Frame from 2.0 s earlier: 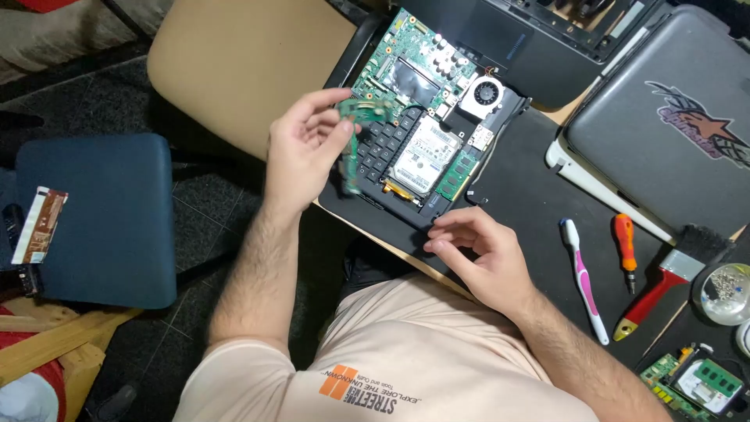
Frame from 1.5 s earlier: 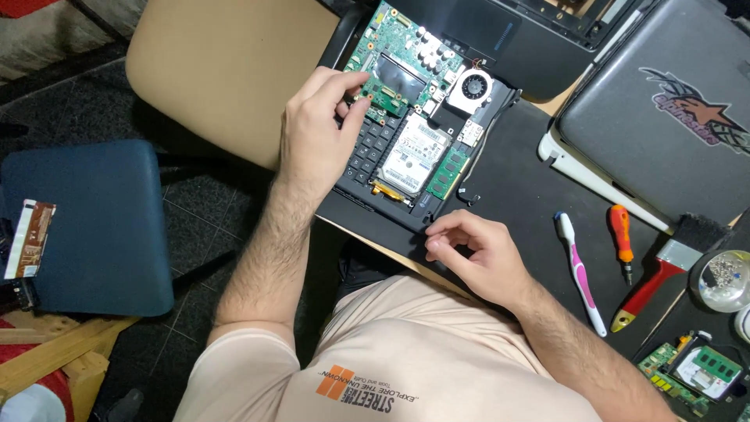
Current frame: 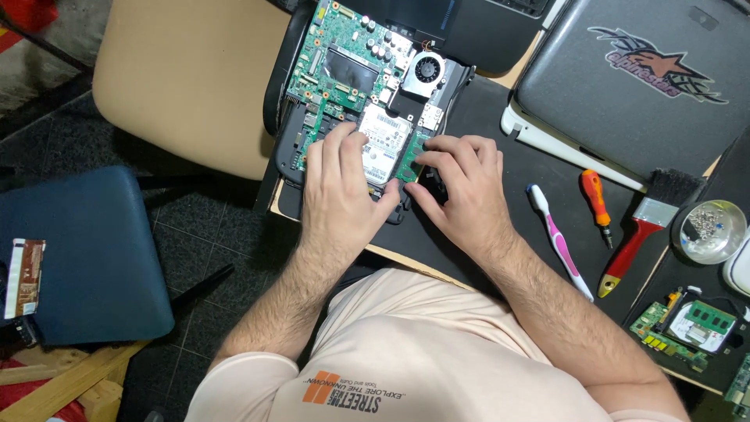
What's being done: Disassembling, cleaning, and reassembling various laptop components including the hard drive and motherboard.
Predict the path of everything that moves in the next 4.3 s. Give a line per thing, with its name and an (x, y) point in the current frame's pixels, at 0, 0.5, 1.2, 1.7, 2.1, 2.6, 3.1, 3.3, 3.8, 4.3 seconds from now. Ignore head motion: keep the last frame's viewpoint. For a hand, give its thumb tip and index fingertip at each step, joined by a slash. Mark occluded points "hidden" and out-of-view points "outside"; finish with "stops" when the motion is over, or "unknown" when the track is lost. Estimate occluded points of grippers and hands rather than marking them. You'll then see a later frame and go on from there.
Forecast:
laptop hard drive with orange connector: (382, 144) (374, 148) (384, 166) (471, 236) (494, 276) (528, 276) (533, 267) (533, 263) (531, 260) (516, 278)
pink and white toothbrush: (559, 243) (559, 243) (559, 243) (559, 243) (559, 243) (568, 241) (566, 244) (580, 260) (606, 277) (604, 282)
left hand: (388, 180)/(365, 138) (380, 176)/(353, 139) (420, 192)/(358, 182) (494, 258)/(496, 231) (501, 330)/(551, 252) (556, 339)/(580, 261) (552, 331)/(575, 297) (550, 321)/(564, 299) (556, 304)/(567, 245) (520, 261)/(571, 264)
right hand: (412, 181)/(420, 161) (409, 179)/(413, 154) (408, 173)/(405, 159) (493, 223)/(495, 215) (529, 281)/(546, 265) (569, 262)/(576, 252) (571, 246)/(573, 232) (586, 267)/(582, 250) (606, 280)/(611, 266) (618, 281)/(614, 287)

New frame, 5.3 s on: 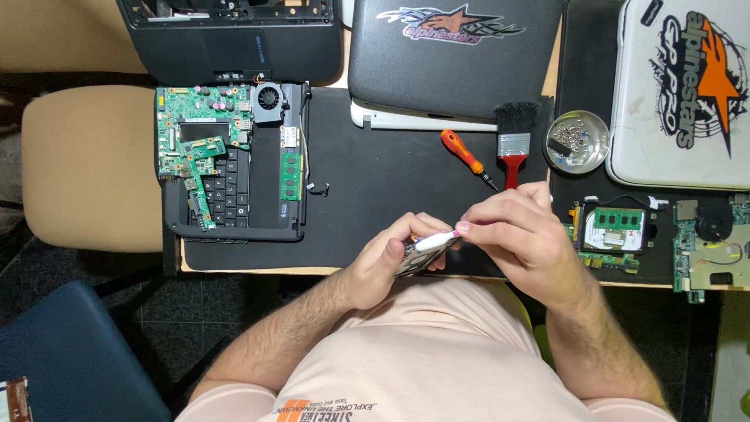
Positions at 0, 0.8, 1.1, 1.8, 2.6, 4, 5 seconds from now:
laptop hard drive with orange connector: (417, 258) (414, 256) (415, 256) (414, 258) (418, 257) (417, 257) (389, 224)
pink and white toothbrush: (463, 231) (475, 227) (472, 228) (472, 230) (461, 236) (459, 236) (445, 209)
left hand: (395, 235)/(445, 242) (381, 235)/(427, 250) (387, 234)/(429, 251) (384, 232)/(428, 252) (396, 233)/(433, 255) (394, 233)/(436, 252) (358, 231)/(399, 202)
right hand: (466, 228)/(460, 238) (489, 220)/(474, 228) (485, 225)/(472, 232) (482, 226)/(469, 230) (467, 233)/(456, 238) (462, 233)/(451, 239) (509, 188)/(525, 172)

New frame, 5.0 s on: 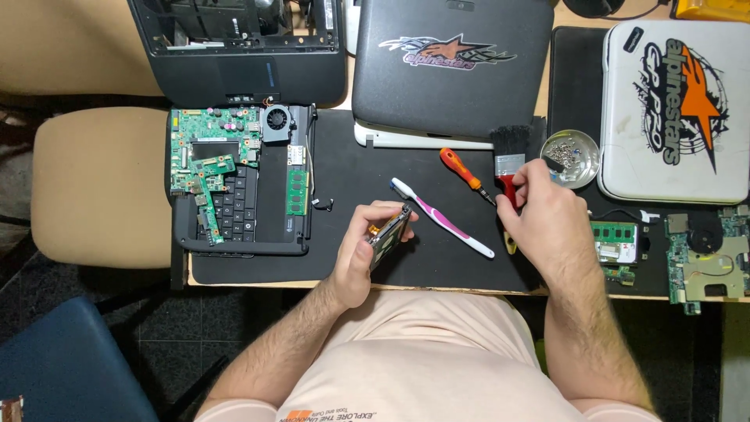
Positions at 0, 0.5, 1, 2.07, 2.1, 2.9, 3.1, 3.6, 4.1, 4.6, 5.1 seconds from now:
laptop hard drive with orange connector: (389, 234) (394, 234) (394, 230) (398, 240) (398, 242) (396, 240) (394, 241) (390, 245) (390, 240) (384, 240) (301, 225)
red-handled paintbrush: (510, 178) (522, 174) (522, 238) (488, 247) (478, 248) (486, 247) (493, 225) (474, 226) (448, 178) (448, 184) (448, 184)
left hand: (360, 241)/(398, 214) (370, 254)/(403, 215) (373, 255)/(404, 207) (392, 267)/(410, 213) (393, 267)/(411, 214) (390, 266)/(407, 213) (385, 267)/(406, 214) (385, 266)/(405, 217) (394, 273)/(400, 202) (389, 237)/(369, 188) (321, 247)/(266, 196)
right hand: (503, 201)/(519, 186) (546, 198)/(556, 188) (593, 231)/(615, 221) (523, 253)/(558, 236) (521, 262)/(551, 238) (530, 266)/(559, 235) (528, 238)/(569, 226) (504, 234)/(541, 221) (470, 214)/(454, 210) (401, 260)/(397, 233) (337, 246)/(323, 216)

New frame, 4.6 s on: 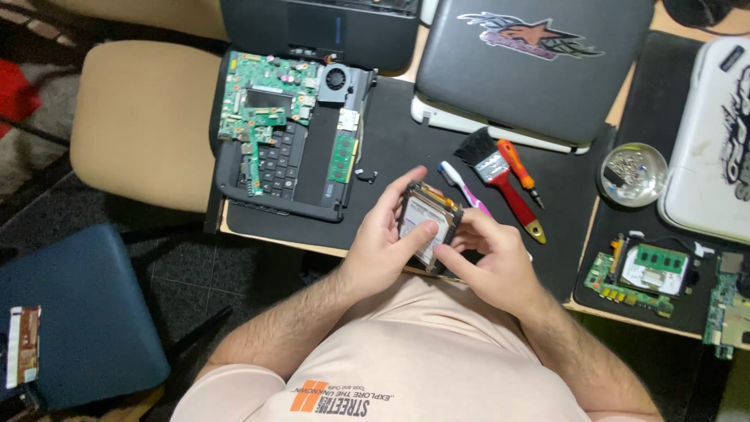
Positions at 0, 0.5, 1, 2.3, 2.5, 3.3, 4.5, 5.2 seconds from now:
laptop hard drive with orange connector: (427, 226) (348, 195) (301, 173) stops
pink and white toothbrush: (475, 202) (475, 202) (475, 202) (475, 202) (508, 215) (572, 205) (683, 99) (663, 118)
red-handled paintbrush: (500, 181) (500, 181) (500, 181) (500, 181) (498, 185) (547, 192) (717, 76) (686, 220)
left hand: (435, 224)/(422, 170) (362, 221)/(320, 158) (317, 197)/(270, 142) (458, 216)/(474, 203) (480, 213)/(487, 207) (444, 208)/(444, 185) (480, 227)/(467, 227) (402, 234)/(392, 249)
right hand: (439, 250)/(440, 221) (378, 223)/(368, 190) (397, 236)/(386, 222) (531, 210)/(534, 196) (508, 221)/(515, 200) (543, 236)/(558, 220) (669, 109)/(720, 106) (672, 235)/(736, 240)

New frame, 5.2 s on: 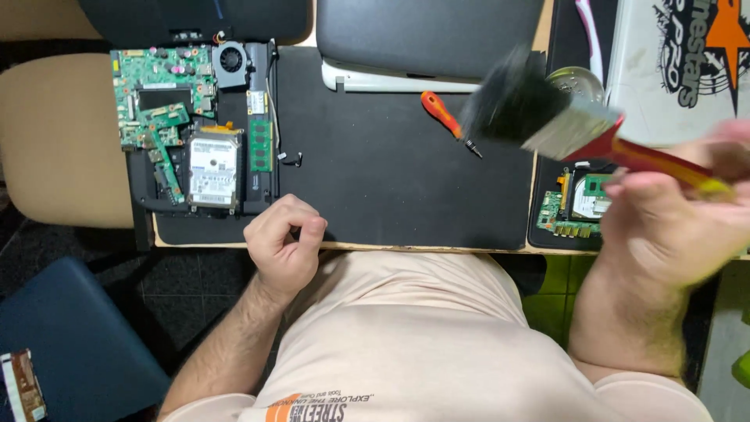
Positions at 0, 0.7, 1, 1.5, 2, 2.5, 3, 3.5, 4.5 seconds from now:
red-handled paintbrush: (604, 141) (421, 212) (352, 254) (391, 121) (314, 187) (379, 111) (363, 176) (327, 242) (541, 161)
left hand: (317, 214)/(316, 231) (287, 195)/(288, 219) (278, 195)/(280, 218) (255, 201)/(260, 218) (269, 201)/(275, 214) (258, 205)/(270, 214) (249, 203)/(265, 210) (266, 191)/(281, 201) (426, 118)/(417, 121)
right hand: (593, 159)/(658, 152) (452, 200)/(435, 206) (367, 237)/(371, 242) (408, 102)/(405, 108) (320, 166)/(316, 189) (396, 95)/(393, 101) (371, 175)/(374, 180) (332, 262)/(337, 264) (575, 146)/(568, 148)

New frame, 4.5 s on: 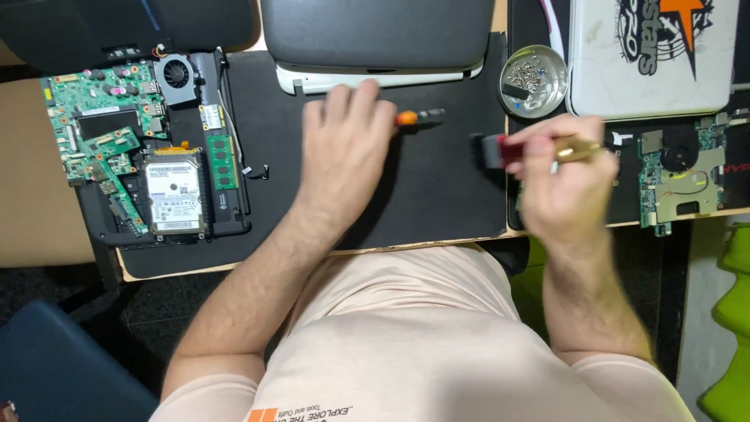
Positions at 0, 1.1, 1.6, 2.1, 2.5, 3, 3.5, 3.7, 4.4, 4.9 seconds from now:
red-handled paintbrush: (509, 151) (316, 240) (342, 188) (379, 245) (481, 201) outside outside stops
orange screwdriver: (402, 118) (216, 173) (192, 180) (305, 170) (434, 119) (455, 153) (448, 200) (460, 210) (438, 190) (441, 156)
left hand: (389, 118)/(380, 121) (213, 187)/(215, 175) (191, 194)/(198, 182) (310, 187)/(301, 175) (431, 135)/(424, 132) (447, 170)/(444, 173) (447, 218)/(446, 206) (420, 297)/(438, 225) (395, 258)/(356, 268) (409, 184)/(397, 170)
right hand: (540, 133)/(534, 134) (307, 226)/(301, 242) (336, 165)/(333, 182) (410, 231)/(401, 228) (561, 244)/(538, 229) (593, 6)/outside (444, 194)/(431, 181) (432, 200)/(443, 187) (450, 191)/(421, 158) (456, 166)/(428, 117)

